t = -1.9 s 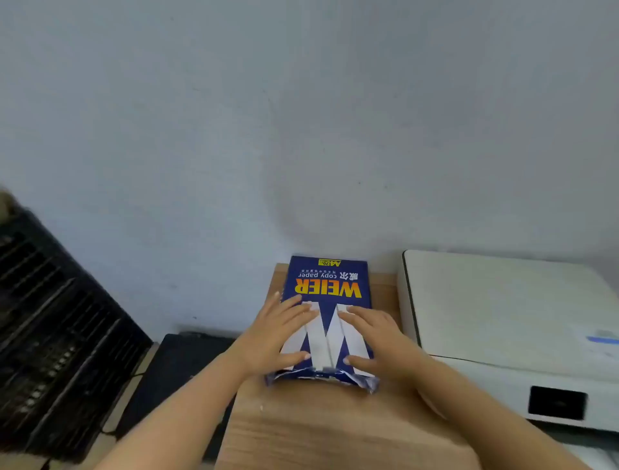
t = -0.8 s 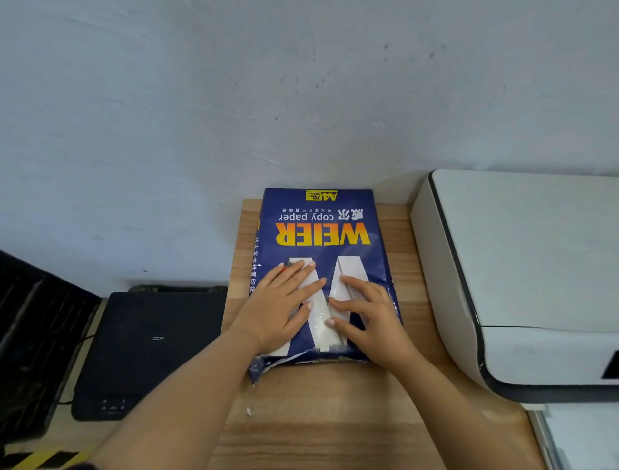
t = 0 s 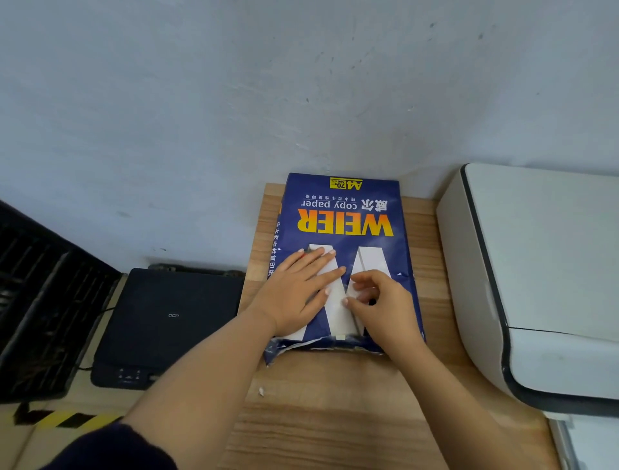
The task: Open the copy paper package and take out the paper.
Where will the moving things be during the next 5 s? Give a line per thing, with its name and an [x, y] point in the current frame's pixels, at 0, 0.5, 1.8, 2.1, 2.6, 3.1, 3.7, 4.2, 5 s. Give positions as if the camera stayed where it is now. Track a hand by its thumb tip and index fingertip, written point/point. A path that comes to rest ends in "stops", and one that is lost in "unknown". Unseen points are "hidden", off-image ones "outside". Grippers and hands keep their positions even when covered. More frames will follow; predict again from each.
blue copy paper package: [341, 258] [343, 258] [344, 272] [346, 268] [346, 278] [347, 280] [345, 279] [354, 286] [392, 266]
thin stack of white paper: hidden hidden hidden hidden hidden hidden [338, 334] [356, 368] [358, 468]
left hand: [329, 285]/[344, 261] [326, 284]/[342, 262] [336, 297]/[345, 262] [340, 302]/[339, 276] [350, 362]/[348, 307] [337, 325]/[329, 327] [336, 323]/[330, 325] [351, 376]/[349, 336] outside
right hand: [345, 296]/[351, 279] [344, 291]/[346, 293] [352, 422]/[355, 414] [375, 416]/[362, 391] [378, 350]/[378, 344] [370, 347]/[370, 338] [367, 339]/[364, 337] [369, 361]/[367, 361] [415, 443]/[419, 392]

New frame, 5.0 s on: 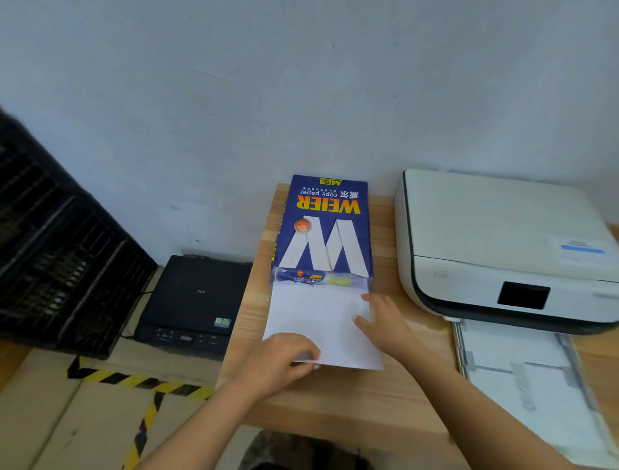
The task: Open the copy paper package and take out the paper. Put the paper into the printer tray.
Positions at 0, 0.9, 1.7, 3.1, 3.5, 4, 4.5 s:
thin stack of white paper: [319, 325] [322, 341] [335, 254] [327, 262] [326, 256] [331, 242] [353, 238]
left hand: [316, 359]/[318, 353] [316, 347]/[318, 341] [290, 259]/[271, 243] [273, 260]/[284, 241] [279, 262]/[287, 239] [280, 250]/[290, 224] [300, 238]/[314, 215]
right hand: [354, 317]/[362, 297] [367, 325]/[366, 321] [392, 270]/[396, 265] [382, 274]/[374, 254] [377, 281]/[365, 264] [381, 276]/[369, 261] [396, 271]/[396, 256]

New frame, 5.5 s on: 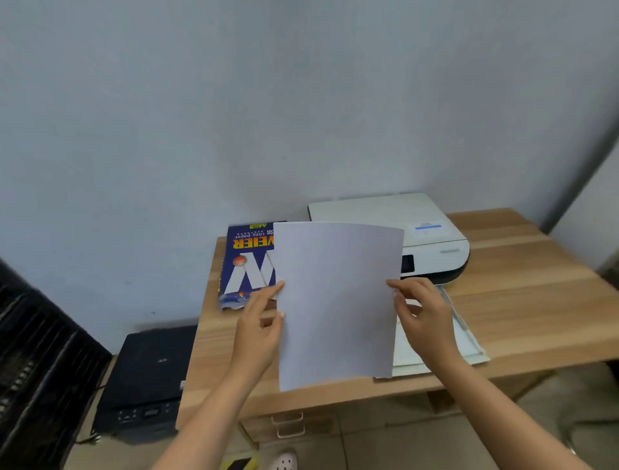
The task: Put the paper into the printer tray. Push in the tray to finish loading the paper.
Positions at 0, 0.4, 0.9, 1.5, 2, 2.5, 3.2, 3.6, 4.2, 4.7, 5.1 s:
thin stack of white paper: [338, 302] [410, 297] [430, 285] [443, 348] [427, 346] [427, 345] [426, 335] [423, 337] [417, 322] stops
left hand: [282, 313]/[285, 284] [355, 298]/[359, 267] [385, 276]/[387, 250] [409, 342]/[399, 320] [391, 341]/[382, 330] [388, 339]/[380, 323] [438, 370]/[415, 331] [435, 396]/[424, 350] [422, 362]/[411, 335] [419, 358]/[407, 329] [416, 355]/[406, 327]
right hand: [396, 295]/[388, 282] [473, 288]/[466, 272] [477, 262]/[473, 252] [472, 312]/[463, 306] [469, 323]/[458, 317] [464, 316]/[454, 308] [456, 343]/[441, 324] [471, 384]/[444, 347] [459, 356]/[440, 329] [453, 349]/[438, 324] [453, 347]/[437, 324]

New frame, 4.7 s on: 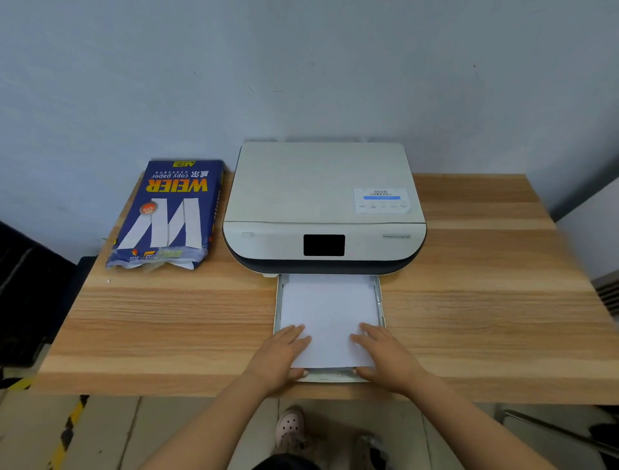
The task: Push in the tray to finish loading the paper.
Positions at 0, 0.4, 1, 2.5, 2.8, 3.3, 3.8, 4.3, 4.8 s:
thin stack of white paper: [329, 316] [329, 314] [328, 312] [326, 314] [326, 314] [324, 304] stops
left hand: [309, 366]/[311, 328] [307, 362]/[311, 324] [306, 355]/[310, 321] [301, 358]/[283, 307] [299, 355]/[282, 306] [285, 326]/[272, 305] [276, 320]/[274, 316] [277, 322]/[274, 303] [282, 329]/[279, 304]
right hand: [352, 365]/[350, 328] [353, 362]/[350, 327] [352, 357]/[350, 323] [360, 362]/[370, 312] [360, 363]/[370, 313] [376, 332]/[390, 313] [385, 324]/[384, 321] [382, 325]/[384, 313] [376, 327]/[382, 308]

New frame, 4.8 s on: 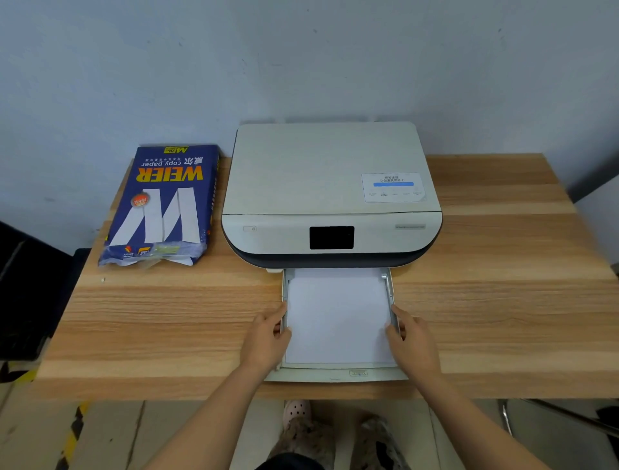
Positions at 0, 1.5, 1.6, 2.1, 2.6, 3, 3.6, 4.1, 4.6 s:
printer paper tray: [339, 325] [339, 324] [339, 322] [340, 313] [338, 304] [338, 297] [337, 292] [337, 286] [335, 278]
left hand: [289, 327]/[285, 300] [314, 378]/[285, 305] [313, 376]/[285, 305] [314, 358]/[288, 295] [306, 343]/[291, 283] [305, 328]/[289, 281] [304, 316]/[290, 289] [300, 306]/[284, 282] [315, 305]/[305, 284]
right hand: [389, 323]/[395, 303] [371, 380]/[393, 304] [372, 378]/[392, 304] [370, 358]/[388, 295] [368, 340]/[382, 292] [366, 328]/[390, 283] [365, 316]/[384, 288] [372, 304]/[396, 285] [352, 300]/[363, 287]

